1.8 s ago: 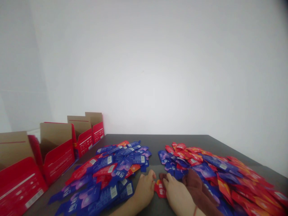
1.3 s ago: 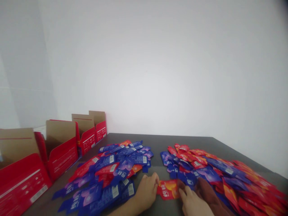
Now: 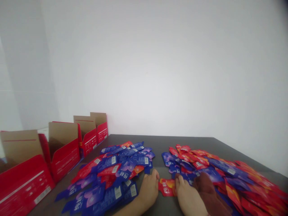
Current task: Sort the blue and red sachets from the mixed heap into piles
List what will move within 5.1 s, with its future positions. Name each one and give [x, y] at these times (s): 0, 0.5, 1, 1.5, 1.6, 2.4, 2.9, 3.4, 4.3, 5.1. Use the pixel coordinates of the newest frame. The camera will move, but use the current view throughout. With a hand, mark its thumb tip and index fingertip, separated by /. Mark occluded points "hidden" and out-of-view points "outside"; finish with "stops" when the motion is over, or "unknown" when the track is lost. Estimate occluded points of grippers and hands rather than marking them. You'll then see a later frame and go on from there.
brown cloth: [207, 193] [204, 193] [200, 193] [198, 191] [203, 192] [198, 192] [205, 189] [210, 191] [199, 191] [193, 193]
red sachet: [168, 188] [169, 188] [170, 184] [167, 185] [166, 187] [172, 182] [167, 184] [168, 185] [161, 188] [172, 182]
left hand: [154, 182]/[158, 180] [154, 181]/[158, 182] [153, 182]/[158, 181] [153, 182]/[158, 180] [153, 181]/[158, 179] [154, 180]/[159, 179] [152, 176]/[158, 174] [162, 198]/[164, 204] [149, 189]/[155, 185] [151, 184]/[158, 183]

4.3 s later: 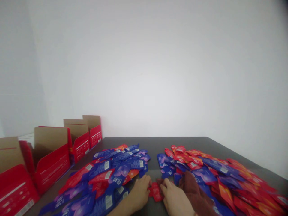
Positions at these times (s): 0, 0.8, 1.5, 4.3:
brown cloth: [194, 192] [189, 194] [191, 197] [202, 197]
red sachet: [157, 191] [168, 185] [165, 184] [130, 159]
blue sachet: [167, 172] [167, 172] [167, 172] [172, 194]
left hand: [145, 193]/[151, 188] [147, 188]/[154, 186] [144, 190]/[153, 188] [153, 191]/[156, 195]
right hand: [168, 194]/[160, 189] [162, 191]/[154, 186] [164, 205]/[157, 201] [182, 202]/[166, 188]

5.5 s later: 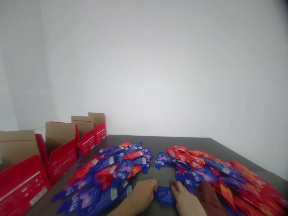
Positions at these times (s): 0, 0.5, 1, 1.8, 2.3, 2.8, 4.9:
brown cloth: [209, 199] [218, 203] [209, 198] [211, 200] [206, 194] [201, 187] hidden
blue sachet: [165, 196] [167, 195] [167, 196] [166, 195] [168, 192] [170, 189] [168, 195]
left hand: [151, 191]/[155, 192] [151, 191]/[155, 192] [151, 191]/[155, 192] [150, 191]/[154, 192] [158, 198]/[156, 189] [158, 185]/[158, 184] [171, 203]/[169, 187]
right hand: [184, 198]/[171, 187] [193, 207]/[178, 195] [189, 203]/[177, 199] [183, 195]/[174, 193] unknown

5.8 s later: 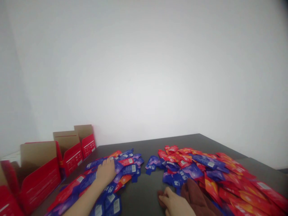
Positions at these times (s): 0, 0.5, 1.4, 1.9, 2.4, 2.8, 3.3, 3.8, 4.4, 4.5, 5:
brown cloth: [195, 197] [195, 196] [198, 199] [189, 196] [189, 196] [193, 196] [188, 194] [180, 198] [194, 195] [188, 195] [198, 199]
blue sachet: [153, 163] [156, 162] [156, 194] [150, 196] [151, 196] [155, 195] [150, 195] [159, 192] [153, 196] [150, 195] [154, 196]
left hand: [115, 169]/[115, 162] [156, 171]/[153, 162] [146, 200]/[150, 198] [144, 203]/[144, 195] [141, 200]/[147, 192] [141, 201]/[147, 194] [141, 199]/[147, 183] [140, 194]/[147, 186] stops
right hand: [172, 208]/[161, 204] [173, 210]/[161, 204] [174, 203]/[162, 197] [159, 198]/[151, 194] [161, 197]/[154, 194] [171, 199]/[161, 193] [158, 198]/[151, 197] [151, 213]/[144, 210] [161, 189]/[158, 192] [156, 193]/[152, 195] [167, 197]/[157, 192]

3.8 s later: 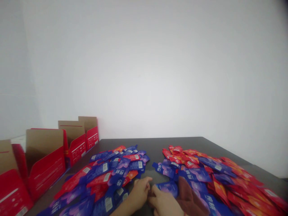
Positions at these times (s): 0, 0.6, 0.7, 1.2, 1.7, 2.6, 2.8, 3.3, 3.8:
brown cloth: [188, 197] [201, 194] [196, 195] [206, 199] [213, 200] [206, 200] [195, 199] [197, 200] [215, 203]
blue sachet: [166, 189] [160, 192] [156, 191] [160, 193] [164, 189] [163, 201] [157, 202] [155, 200] [168, 201]
left hand: [146, 189]/[152, 182] [147, 188]/[152, 181] [146, 189]/[152, 181] [147, 188]/[152, 181] [148, 187]/[154, 186] [148, 196]/[154, 194] [149, 199]/[155, 190] [148, 194]/[155, 184] [151, 204]/[159, 195]
right hand: [158, 208]/[151, 206] [168, 186]/[164, 189] [162, 189]/[158, 191] [174, 195]/[163, 188] [186, 204]/[172, 198] [175, 200]/[165, 199] [164, 199]/[157, 197] [163, 202]/[159, 206] [189, 203]/[176, 195]

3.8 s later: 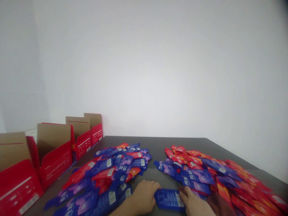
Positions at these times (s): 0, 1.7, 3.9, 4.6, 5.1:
brown cloth: [218, 205] [216, 205] [211, 199] outside [207, 208]
blue sachet: [170, 199] [164, 198] [115, 163] stops
blue sachet: [167, 169] [167, 169] [173, 170] [176, 203] [163, 203]
left hand: [152, 201]/[160, 193] [152, 193]/[157, 191] [168, 177]/[168, 166] [163, 207]/[163, 191] [154, 196]/[157, 195]
right hand: [191, 203]/[177, 194] [180, 202]/[168, 191] [186, 194]/[175, 190] [190, 190]/[178, 180] [173, 206]/[160, 197]

